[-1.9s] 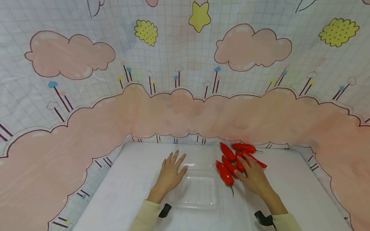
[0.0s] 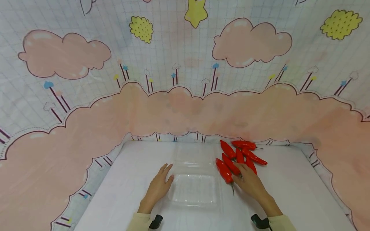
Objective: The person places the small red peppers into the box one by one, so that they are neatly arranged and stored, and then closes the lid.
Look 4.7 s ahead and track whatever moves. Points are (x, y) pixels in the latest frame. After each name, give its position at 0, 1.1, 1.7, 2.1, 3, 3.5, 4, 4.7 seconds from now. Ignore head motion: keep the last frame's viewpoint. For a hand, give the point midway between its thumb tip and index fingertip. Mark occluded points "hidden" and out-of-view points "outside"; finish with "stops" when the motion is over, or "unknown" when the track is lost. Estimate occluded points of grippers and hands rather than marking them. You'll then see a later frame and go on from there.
left hand: (169, 170) (166, 172) (167, 177) (168, 179) stops

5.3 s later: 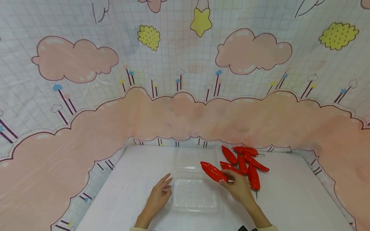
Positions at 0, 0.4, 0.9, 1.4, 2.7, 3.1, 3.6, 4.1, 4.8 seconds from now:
red pepper: (214, 173) (209, 173) (203, 175) (198, 176) (189, 180) (188, 184) stops
right hand: (216, 176) (211, 177) (205, 178) (200, 178) (193, 180) (192, 183) (190, 181) (187, 178) (193, 175)

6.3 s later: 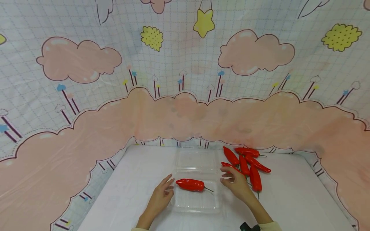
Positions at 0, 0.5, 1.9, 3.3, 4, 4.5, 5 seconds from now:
red pepper: (228, 166) (228, 166) (233, 171) (232, 173) (232, 170) (231, 168) (226, 166)
right hand: (216, 174) (223, 176) (235, 173) (232, 175) (233, 173) (232, 171) (228, 170)

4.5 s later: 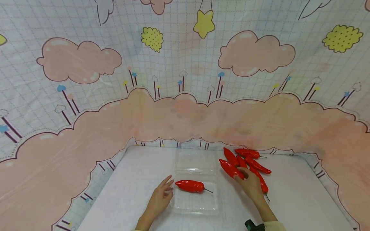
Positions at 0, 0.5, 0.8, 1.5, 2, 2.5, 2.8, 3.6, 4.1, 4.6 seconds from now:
red pepper: (231, 169) (226, 168) (224, 168) (218, 173) (212, 178) (208, 183) (204, 186) (198, 193) (194, 198) (192, 201)
right hand: (232, 172) (228, 171) (226, 171) (220, 175) (215, 179) (210, 184) (207, 186) (200, 194) (196, 198) (194, 200)

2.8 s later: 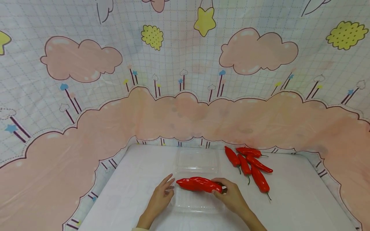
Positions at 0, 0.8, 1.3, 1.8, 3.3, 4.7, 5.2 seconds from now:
red pepper: (205, 185) (199, 192) (195, 197) (193, 200) (194, 203) stops
right hand: (208, 185) (200, 193) (197, 197) (195, 199) (198, 190) (226, 172) (239, 169)

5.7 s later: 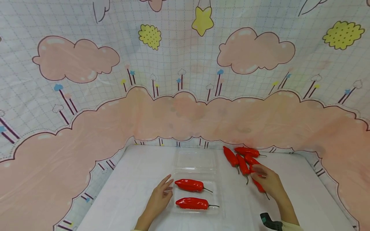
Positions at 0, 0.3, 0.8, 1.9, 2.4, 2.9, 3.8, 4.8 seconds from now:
red pepper: (257, 181) (257, 181) (257, 178) (257, 179) (257, 178) (258, 176) (253, 171) (237, 174)
right hand: (247, 170) (251, 172) (253, 175) (256, 179) (256, 179) (258, 177) (252, 172) (237, 176)

